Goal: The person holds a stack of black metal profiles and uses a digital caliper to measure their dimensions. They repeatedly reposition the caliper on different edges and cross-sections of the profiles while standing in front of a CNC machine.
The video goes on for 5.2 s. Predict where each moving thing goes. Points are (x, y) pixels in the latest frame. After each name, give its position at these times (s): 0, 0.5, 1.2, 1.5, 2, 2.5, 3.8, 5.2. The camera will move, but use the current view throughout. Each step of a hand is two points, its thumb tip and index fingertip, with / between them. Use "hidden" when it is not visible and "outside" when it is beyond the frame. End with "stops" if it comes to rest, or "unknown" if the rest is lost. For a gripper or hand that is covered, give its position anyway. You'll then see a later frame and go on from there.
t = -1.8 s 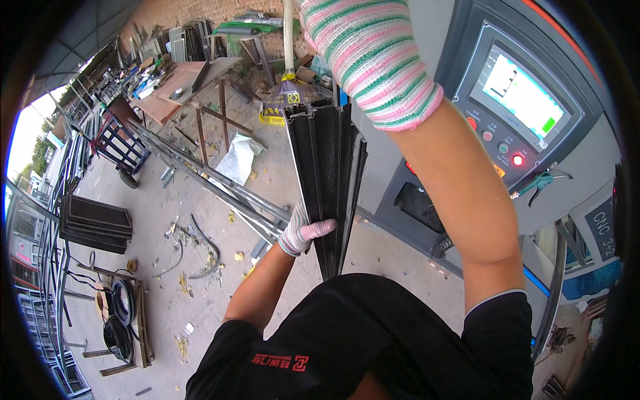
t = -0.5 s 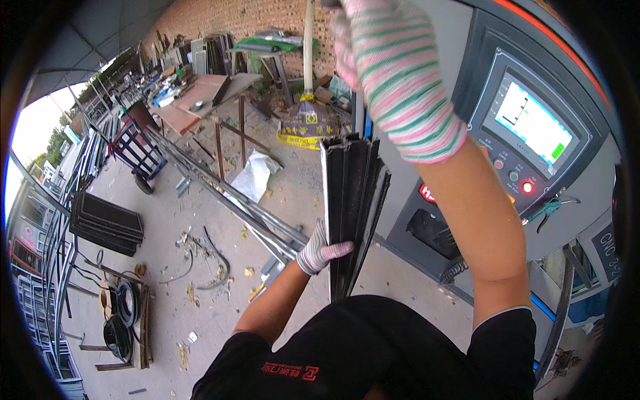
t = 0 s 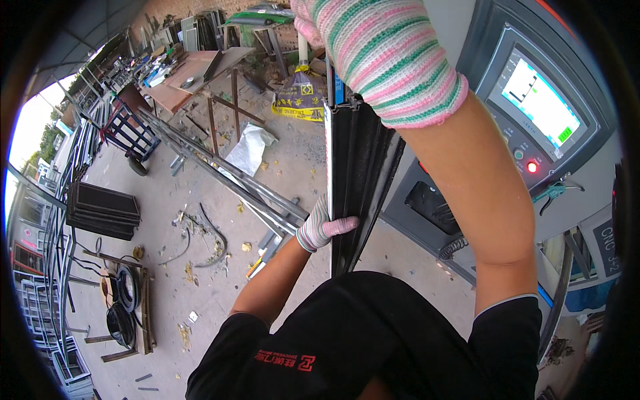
black metal profile stack: (357, 183) (357, 183) (357, 185) (358, 185) (355, 190) (350, 188) (356, 181) (340, 160)
digital caliper: (338, 88) (329, 93) (328, 96) (328, 98) (328, 109) outside (333, 100) hidden
left hand: (356, 224)/(358, 186) (356, 225)/(360, 189) (356, 226)/(360, 191) (357, 226)/(360, 190) (357, 227)/(358, 189) (354, 225)/(353, 184) (357, 218)/(358, 187) (341, 207)/(355, 169)

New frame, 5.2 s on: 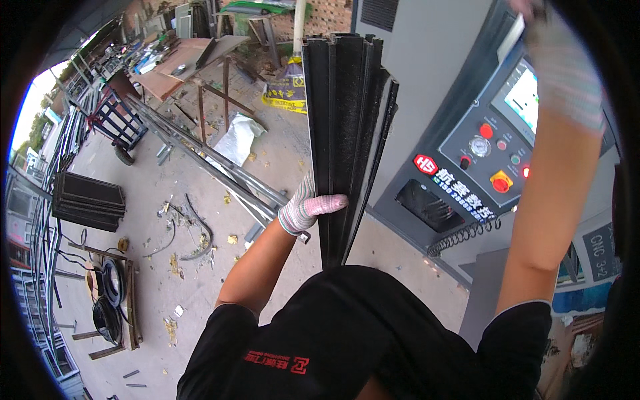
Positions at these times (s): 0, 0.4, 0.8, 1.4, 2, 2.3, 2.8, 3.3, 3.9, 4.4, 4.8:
black metal profile stack: (342, 155) (319, 137) (327, 137) (359, 193) (384, 249) (371, 252) (354, 211) (385, 199) (402, 190) (403, 189) (409, 195)
digital caliper: hidden (469, 165) (456, 274) (478, 317) (503, 301) (512, 267) (530, 243) (548, 213) (548, 210) (545, 210) (540, 212)
left hand: (344, 204)/(355, 165) (325, 182)/(341, 147) (341, 182)/(352, 154) (379, 236)/(378, 196) (393, 285)/(384, 243) (381, 283)/(375, 246) (361, 241)/(356, 215) (393, 229)/(384, 198) (406, 220)/(401, 194) (409, 220)/(401, 193) (412, 222)/(406, 197)

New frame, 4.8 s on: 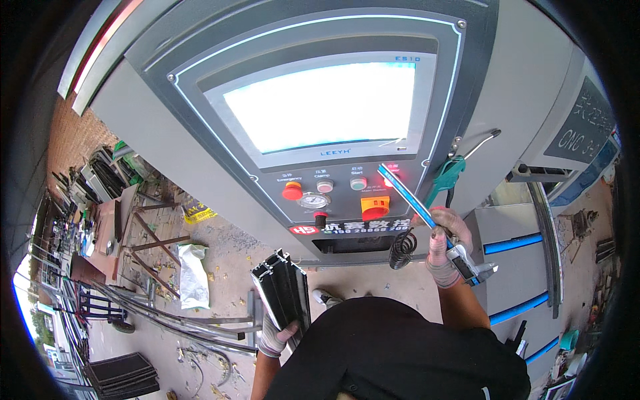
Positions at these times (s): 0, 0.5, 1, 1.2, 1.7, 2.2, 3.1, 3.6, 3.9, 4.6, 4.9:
black metal profile stack: (284, 298) (291, 298) (289, 300) (290, 300) (271, 301) (235, 311) (251, 313) (252, 312) (248, 313) (252, 308) (254, 307)
digital caliper: (437, 230) (432, 240) (423, 242) (422, 240) (423, 240) (420, 239) (392, 245) (364, 282) (365, 285) stops
left hand: (297, 325)/(287, 297) (301, 326)/(294, 298) (301, 327)/(292, 300) (303, 328)/(293, 299) (283, 319)/(274, 301) (237, 313)/(232, 308) (252, 315)/(250, 313) (255, 315)/(248, 310) (254, 317)/(244, 314) (255, 313)/(246, 310) (258, 312)/(247, 309)
right hand: (434, 233)/(430, 215) (427, 238)/(422, 224) (418, 244)/(414, 226) (417, 244)/(413, 226) (417, 240)/(412, 224) (413, 240)/(409, 224) (384, 247)/(381, 232) (353, 285)/(346, 273) (353, 286)/(348, 277) (353, 286)/(347, 278) (359, 286)/(352, 278)

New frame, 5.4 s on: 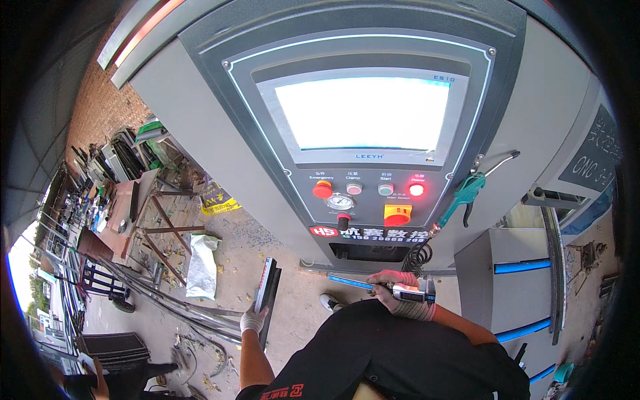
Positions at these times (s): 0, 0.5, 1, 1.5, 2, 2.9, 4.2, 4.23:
black metal profile stack: (264, 302) (265, 301) (266, 303) (265, 302) (262, 302) (282, 306) (253, 295) (255, 296)
left hand: (268, 308)/(255, 303) (268, 309)/(255, 304) (268, 310)/(256, 305) (267, 309)/(256, 304) (265, 311)/(255, 307) (281, 323)/(289, 303) (255, 322)/(268, 292) (257, 322)/(267, 292)
right hand: (375, 288)/(369, 281) (374, 288)/(367, 282) (370, 288)/(363, 281) (368, 287)/(362, 280) (374, 288)/(369, 280) (377, 286)/(371, 279) (385, 282)/(378, 273) (386, 281)/(378, 273)

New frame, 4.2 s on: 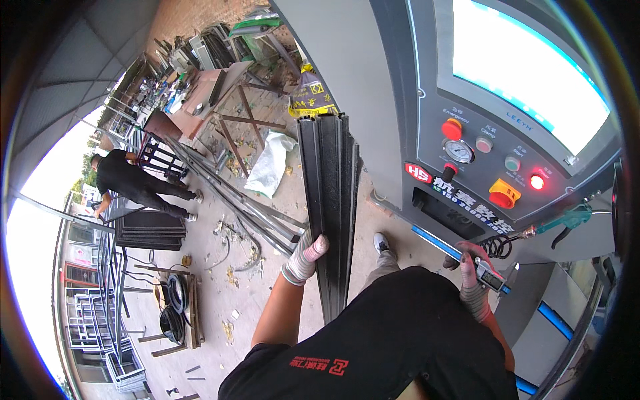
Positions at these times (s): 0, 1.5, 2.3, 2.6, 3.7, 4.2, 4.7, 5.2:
black metal profile stack: (330, 212) (331, 202) (332, 208) (333, 210) (340, 214) stops
digital caliper: (470, 263) (473, 261) (461, 264) (464, 251) (559, 239) (553, 232) (553, 231) (545, 234)
left hand: (323, 243)/(342, 213) (325, 244)/(345, 208) (318, 251)/(368, 222) (314, 252)/(370, 228) (327, 256)/(371, 236) (328, 256)/(373, 235) (332, 258)/(377, 238) (333, 260)/(376, 239)
right hand: (465, 257)/(460, 244) (471, 254)/(465, 242) (446, 261)/(451, 254) (450, 263)/(454, 248) (541, 254)/(558, 252) (532, 249)/(550, 248) (532, 246)/(551, 246) (522, 251)/(540, 250)

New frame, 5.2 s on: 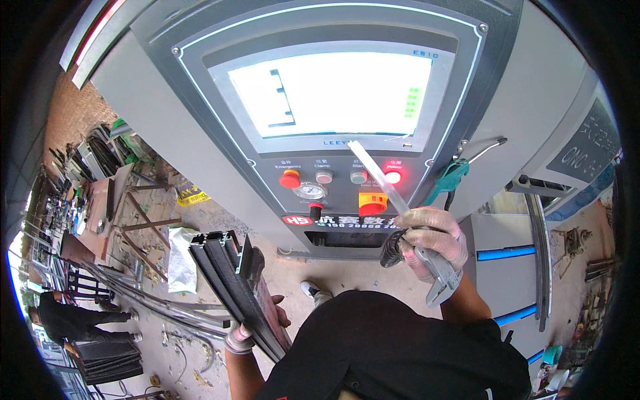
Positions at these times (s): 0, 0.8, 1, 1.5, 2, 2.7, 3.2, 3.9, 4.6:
black metal profile stack: (240, 293) (250, 287) (250, 286) (265, 297) (256, 298) (263, 287) (298, 278) (309, 277) (313, 279)
digital caliper: (412, 222) (391, 227) (395, 198) (330, 235) (357, 260) (372, 188) (364, 173) (364, 181) (367, 192)
left hand: (246, 333)/(281, 297) (235, 327)/(286, 298) (231, 322)/(286, 296) (243, 324)/(267, 293) (230, 312)/(260, 286) (238, 312)/(261, 272) (264, 310)/(278, 319) (272, 310)/(283, 308) (276, 308)/(288, 306)
right hand: (398, 249)/(411, 240) (394, 241)/(389, 215) (390, 227)/(377, 206) (325, 267)/(333, 241) (362, 274)/(364, 252) (449, 168)/(364, 183) (450, 81)/(332, 87) (439, 94)/(325, 102) (449, 111)/(339, 123)

